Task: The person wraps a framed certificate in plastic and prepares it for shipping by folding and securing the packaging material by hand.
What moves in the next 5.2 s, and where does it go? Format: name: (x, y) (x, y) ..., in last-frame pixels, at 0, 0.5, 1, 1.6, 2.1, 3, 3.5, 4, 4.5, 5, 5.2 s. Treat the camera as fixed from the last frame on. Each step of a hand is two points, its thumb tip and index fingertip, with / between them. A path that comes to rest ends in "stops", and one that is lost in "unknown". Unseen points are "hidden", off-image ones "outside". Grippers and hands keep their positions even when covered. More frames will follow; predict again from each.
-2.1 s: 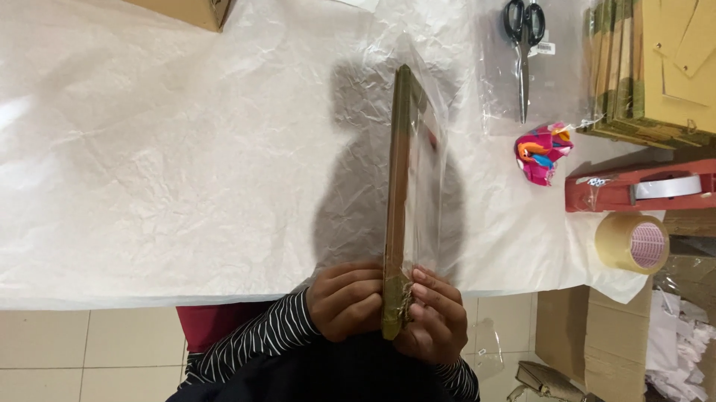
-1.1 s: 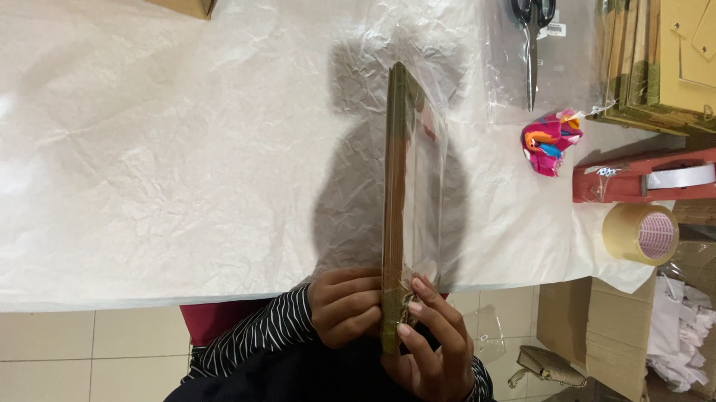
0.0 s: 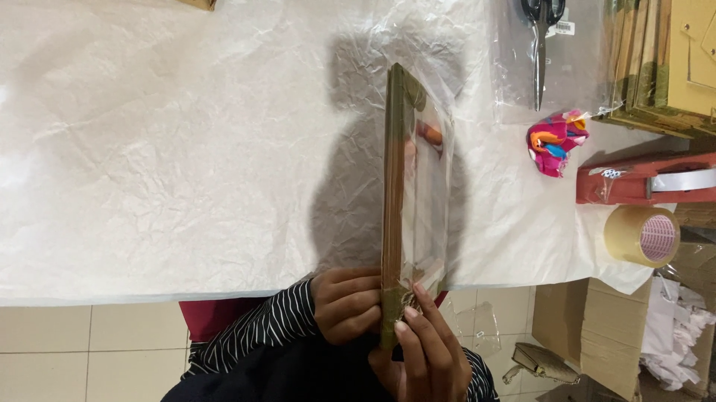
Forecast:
left hand: (383, 319)/(381, 308) (382, 320)/(372, 304) (387, 320)/(380, 303) (389, 318)/(375, 303) (398, 327)/(381, 300) (408, 321)/(398, 254) (413, 313)/(399, 255) (412, 305)/(398, 257) (409, 304)/(398, 261) (407, 307)/(391, 253) (398, 307)/(385, 252)
right hand: (378, 339)/(398, 322) (399, 323)/(403, 307) (412, 348)/(399, 318) (393, 342)/(415, 364) (388, 348)/(399, 349) (399, 341)/(395, 303) (412, 312)/(408, 291) (410, 306)/(406, 286) (409, 304)/(405, 286) (403, 322)/(395, 285) (419, 299)/(406, 279)

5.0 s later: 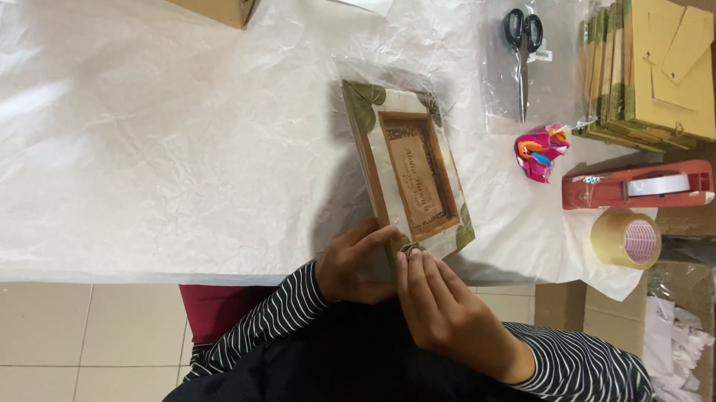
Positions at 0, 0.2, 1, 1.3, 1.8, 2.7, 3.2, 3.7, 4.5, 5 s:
plastic-wrapped picture frame with green corners: (411, 175) (411, 178) (416, 178) (415, 178) (418, 173) (419, 172) (413, 168) (410, 164) (405, 160) (419, 155)
left hand: (410, 284)/(397, 231) (402, 283)/(391, 228) (414, 282)/(401, 227) (411, 273)/(396, 221) (411, 269)/(397, 216) (411, 267)/(418, 232) (412, 261)/(406, 228) (413, 258)/(409, 224) (410, 249)/(396, 215) (411, 240)/(374, 197)
right hand: (407, 288)/(400, 257) (422, 272)/(410, 250) (421, 255)/(410, 240) (417, 262)/(414, 236) (422, 244)/(420, 229) (422, 256)/(427, 255) (424, 238)/(428, 239) (416, 242)/(422, 243) (458, 225)/(457, 233) (450, 226)/(451, 237)

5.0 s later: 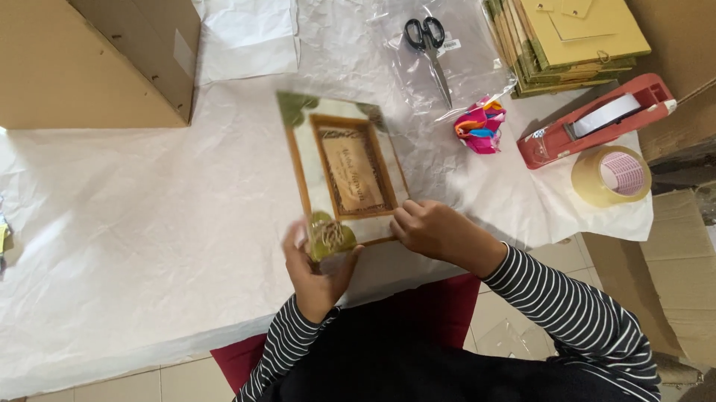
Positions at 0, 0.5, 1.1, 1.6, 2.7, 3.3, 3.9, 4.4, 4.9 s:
plastic-wrapped picture frame with green corners: (347, 171) (349, 174) (348, 178) (352, 179) (341, 179) (342, 180) (339, 181) (336, 178) (334, 177)
left hand: (361, 245)/(313, 219) (376, 241)/(361, 229) (391, 254)/(358, 232) (394, 256)/(358, 235) (382, 254)/(347, 226) (352, 250)/(346, 221) (367, 253)/(359, 232) (363, 253)/(356, 228) (370, 253)/(371, 246)
right hand: (406, 222)/(411, 231) (391, 229)/(392, 231) (401, 241)/(405, 243) (405, 245)/(412, 249) (384, 239)/(389, 231) (352, 235)/(360, 226) (388, 248)/(376, 231) (362, 236)/(360, 226) (314, 235)/(310, 227)

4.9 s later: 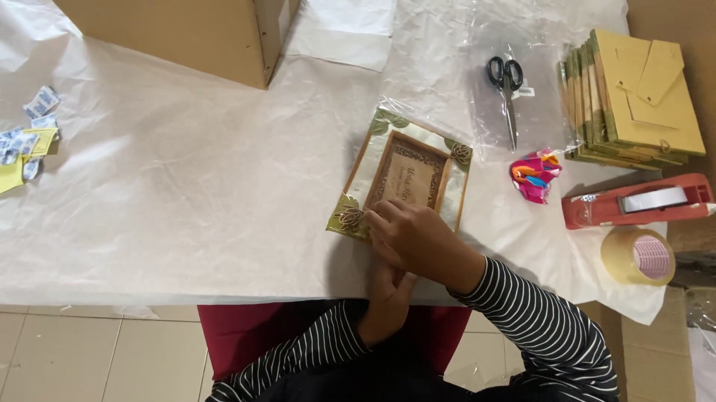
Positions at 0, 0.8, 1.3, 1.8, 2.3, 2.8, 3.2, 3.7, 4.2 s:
left hand: (416, 266)/(417, 259) (415, 269)/(414, 247) (411, 271)/(406, 268) (353, 233)/(348, 224) (404, 264)/(396, 244) (406, 266)/(397, 235) (393, 267)/(392, 240) (405, 270)/(398, 258) (404, 270)/(397, 253)
right hand: (372, 234)/(372, 224) (363, 216)/(362, 227) (369, 232)/(370, 226) (375, 238)/(382, 221) (411, 253)/(382, 229) (391, 236)/(398, 229) (394, 250)/(406, 252) (398, 251)/(407, 256) (403, 244)/(413, 255)

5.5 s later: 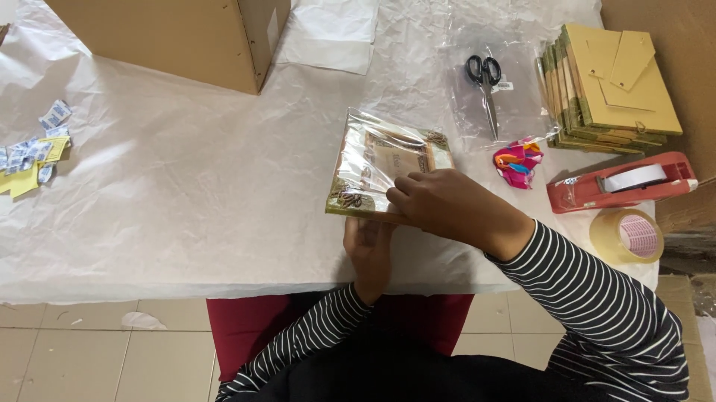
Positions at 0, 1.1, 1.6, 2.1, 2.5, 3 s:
left hand: (390, 213)/(366, 190) (374, 221)/(385, 206) (386, 226)/(388, 210) (379, 224)/(384, 212) (376, 224)/(382, 212) (371, 222)/(381, 225)
right hand: (418, 220)/(409, 201) (385, 232)/(389, 222) (385, 234)/(391, 222) (381, 236)/(389, 225) (377, 231)/(387, 221) (384, 230)/(386, 222)

